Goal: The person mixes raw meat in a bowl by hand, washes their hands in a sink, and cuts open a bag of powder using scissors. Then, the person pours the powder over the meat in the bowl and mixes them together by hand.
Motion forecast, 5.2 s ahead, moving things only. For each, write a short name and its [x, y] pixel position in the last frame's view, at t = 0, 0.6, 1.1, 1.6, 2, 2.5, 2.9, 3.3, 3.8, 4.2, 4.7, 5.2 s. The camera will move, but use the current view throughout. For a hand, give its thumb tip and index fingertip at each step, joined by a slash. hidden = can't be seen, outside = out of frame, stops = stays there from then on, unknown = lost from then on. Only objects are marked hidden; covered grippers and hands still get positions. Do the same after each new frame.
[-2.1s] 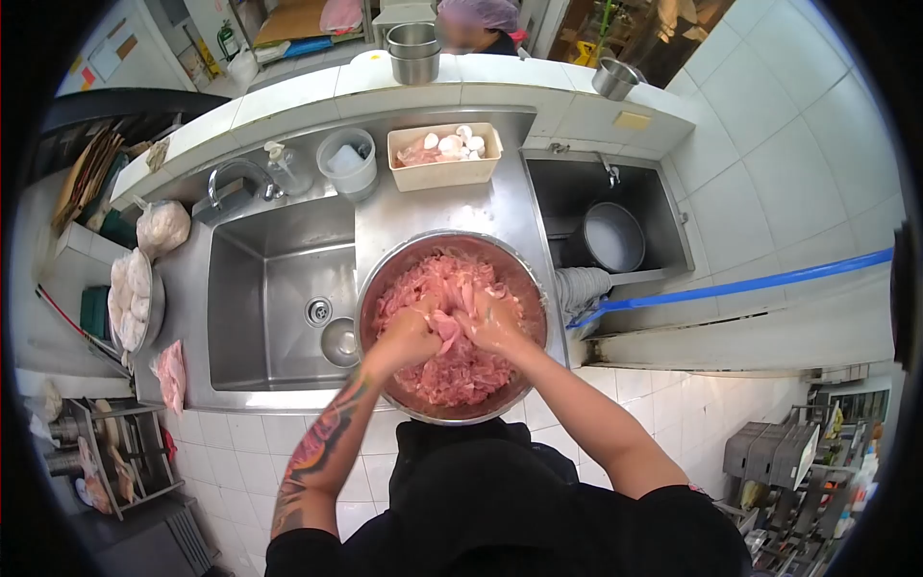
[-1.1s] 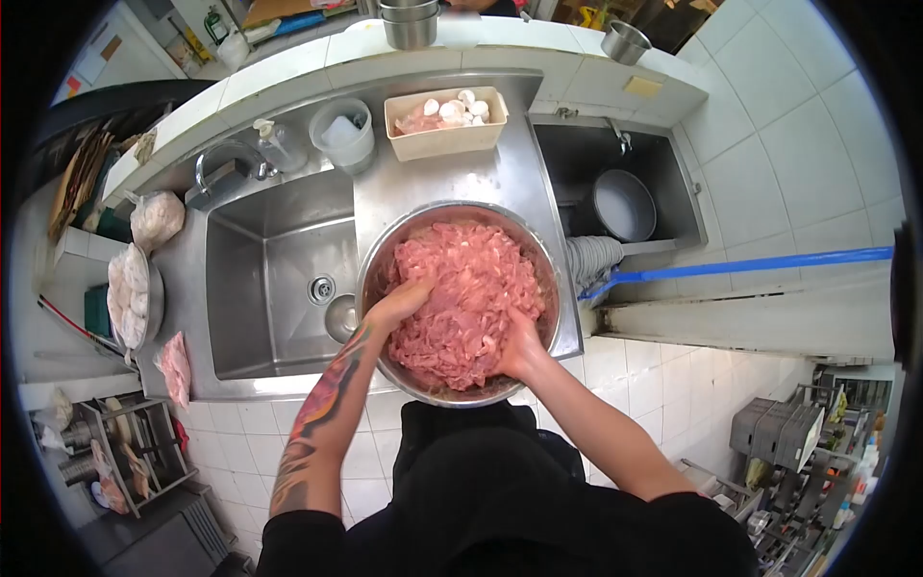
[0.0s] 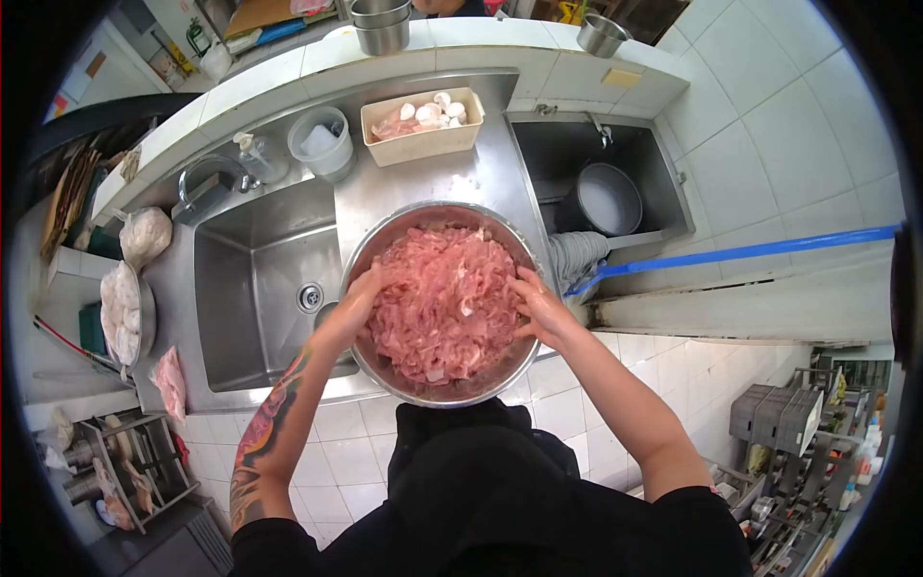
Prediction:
left hand: [382, 260]/[398, 276] [377, 272]/[380, 277] [383, 262]/[417, 273] [421, 268]/[449, 280] [405, 280]/[409, 281] [365, 271]/[377, 278] [419, 276]/[441, 277] [422, 284]/[431, 286] [414, 238]/[413, 239] [471, 271]/[472, 269] [440, 288]/[441, 288] [396, 327]/[404, 307]
right hand: [509, 268]/[502, 267] [500, 261]/[496, 264] [485, 259]/[463, 266] [457, 263]/[434, 271] [489, 264]/[470, 280] [503, 261]/[501, 267] [454, 272]/[441, 274] [468, 270]/[455, 278] [508, 322]/[497, 322] [472, 286]/[452, 284] [446, 285]/[444, 272] [474, 325]/[455, 305]

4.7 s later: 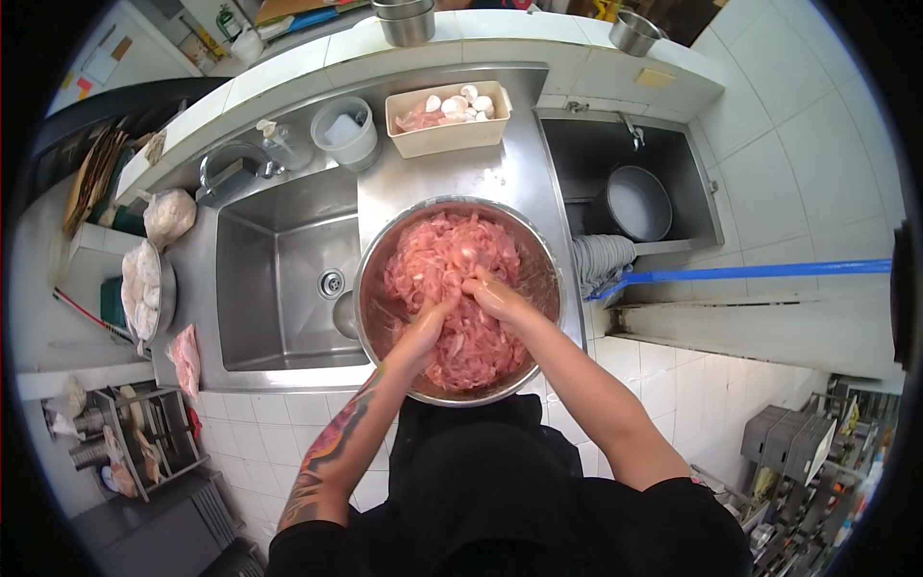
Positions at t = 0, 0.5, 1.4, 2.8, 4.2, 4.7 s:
raw meat pieces: [456, 293] [458, 298] [483, 294] stops
left hand: [455, 286]/[457, 286] [407, 322]/[417, 303] [248, 215]/[246, 218] [241, 204]/[248, 196] [208, 244]/[226, 242] [219, 258]/[230, 238]
right hand: [463, 283]/[462, 270] [488, 326]/[471, 303] [242, 228]/[247, 233] [253, 201]/[251, 200] [205, 194]/[195, 201] [212, 194]/[206, 199]

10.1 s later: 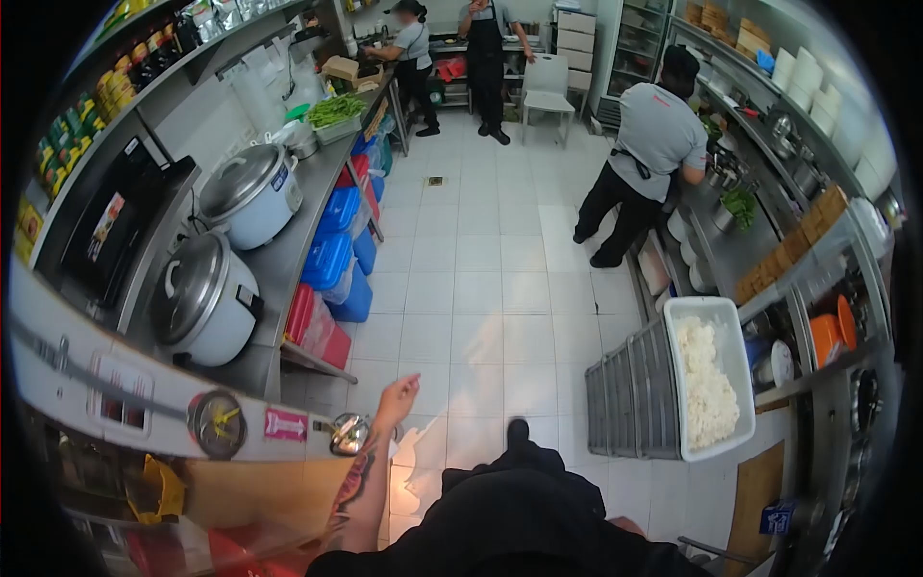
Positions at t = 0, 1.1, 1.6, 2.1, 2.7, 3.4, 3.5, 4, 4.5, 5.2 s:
blue bin lid: [326, 261] [326, 261] [326, 261] [342, 262] [359, 252] [352, 224] [349, 226] [351, 232] [360, 243] [359, 252]
blue lined storage bin: [350, 294] [350, 294] [350, 294] [359, 281] [365, 247] [331, 218] [331, 218] [331, 218] [331, 218] [358, 239]
left hand: [417, 386]/[417, 377] [312, 245]/[307, 241] [305, 252]/[286, 245] stops
right hand: [604, 517]/[600, 516] [465, 243]/[461, 246] [356, 247]/[357, 256] [356, 242]/[353, 250] [385, 233]/[389, 227] [352, 210]/[354, 201] [346, 212]/[350, 198] [341, 217]/[349, 199] [365, 229]/[360, 213] [369, 241]/[364, 234]

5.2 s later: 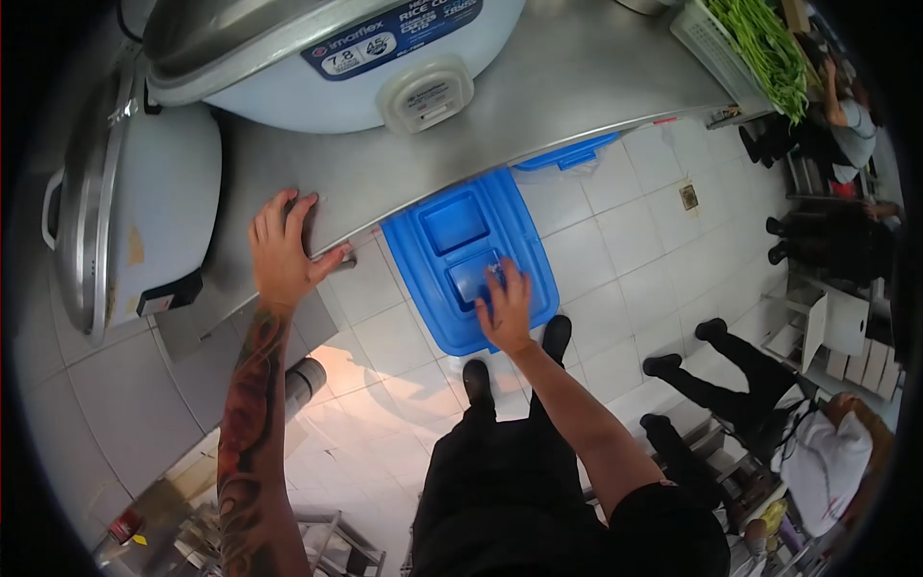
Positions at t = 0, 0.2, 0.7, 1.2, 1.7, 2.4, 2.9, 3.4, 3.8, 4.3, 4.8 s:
blue bin lid: [469, 260] [470, 254] [454, 211] [460, 206] [460, 206] [460, 206] hidden hidden hidden hidden hidden
blue lined storage bin: [473, 281] [475, 272] [467, 222] [480, 217] [480, 217] hidden hidden hidden hidden hidden hidden
teal bin lid: hidden hidden hidden [744, 103] [744, 103] [744, 103] [747, 105] [750, 107] [765, 122] [770, 143] [769, 142]
teal lined storage bin: hidden hidden hidden [701, 106] [701, 106] [701, 106] [716, 109] [731, 112] [759, 134] [776, 135] [776, 135]
left hand: [344, 241]/[312, 194] [344, 241]/[313, 194] [350, 244]/[317, 196] [383, 276]/[345, 248] [576, 318]/[552, 318] [800, 106]/[802, 90] [790, 100]/[792, 81] stops
right hand: [491, 288]/[504, 261] [474, 278]/[477, 253] [471, 220]/[478, 192] [686, 448]/[685, 449] [753, 323]/[753, 310] [766, 206]/[761, 195] [748, 108]/[742, 106] [748, 98]/[739, 95] [776, 148]/[764, 145] [797, 193]/[802, 193] [787, 159]/[794, 147]

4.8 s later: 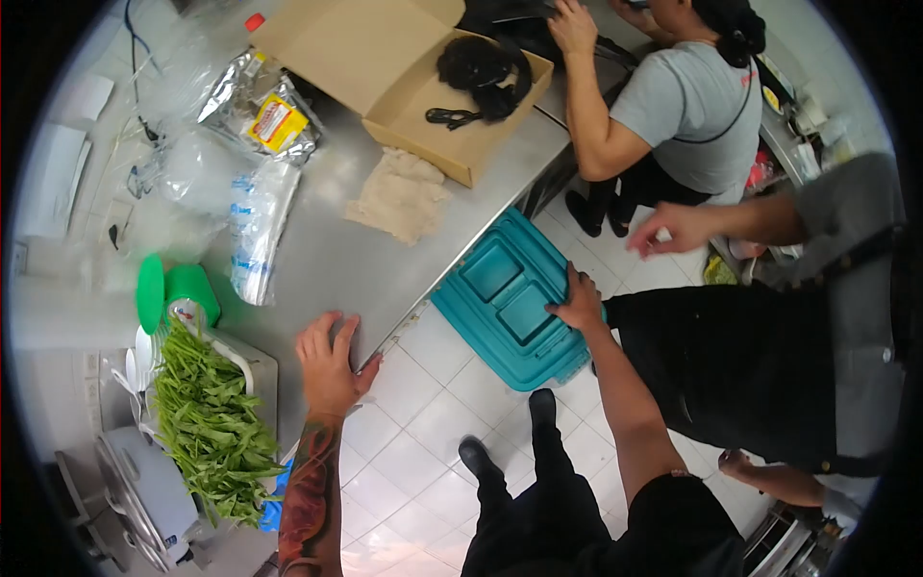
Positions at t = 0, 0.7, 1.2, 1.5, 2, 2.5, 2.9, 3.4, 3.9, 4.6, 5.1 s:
teal bin lid: [512, 299] [550, 356] [535, 401] [601, 388] [649, 422] [636, 432] [640, 416] [637, 430] [642, 432] [638, 424] [636, 415]
small white plastic bag: hidden [464, 274] [464, 274] [464, 274] [464, 274] [480, 270] [477, 268] [501, 269] [501, 269] [501, 269] [480, 272]
clear bag of brown powder: hidden hidden hidden [522, 315] [522, 315] [522, 315] [522, 315] [529, 322] [509, 304] [499, 292] [518, 325]
left hand: [374, 354]/[356, 316] [373, 355]/[354, 317] [381, 355]/[359, 315] [386, 352]/[364, 311] [495, 297]/[480, 270] [472, 280]/[463, 275] [484, 282]/[482, 274] [531, 312]/[527, 301] [494, 296]/[497, 293] [504, 313]/[510, 307] [476, 283]/[463, 273]
right hand: [549, 307]/[574, 259] [596, 379]/[619, 337] [588, 422]/[607, 375] [641, 416]/[666, 376] [671, 463]/[697, 437] [653, 477]/[684, 451] [663, 459]/[686, 435] [657, 470]/[684, 446] [662, 474]/[689, 449] [660, 465]/[686, 439] [660, 458]/[685, 430]

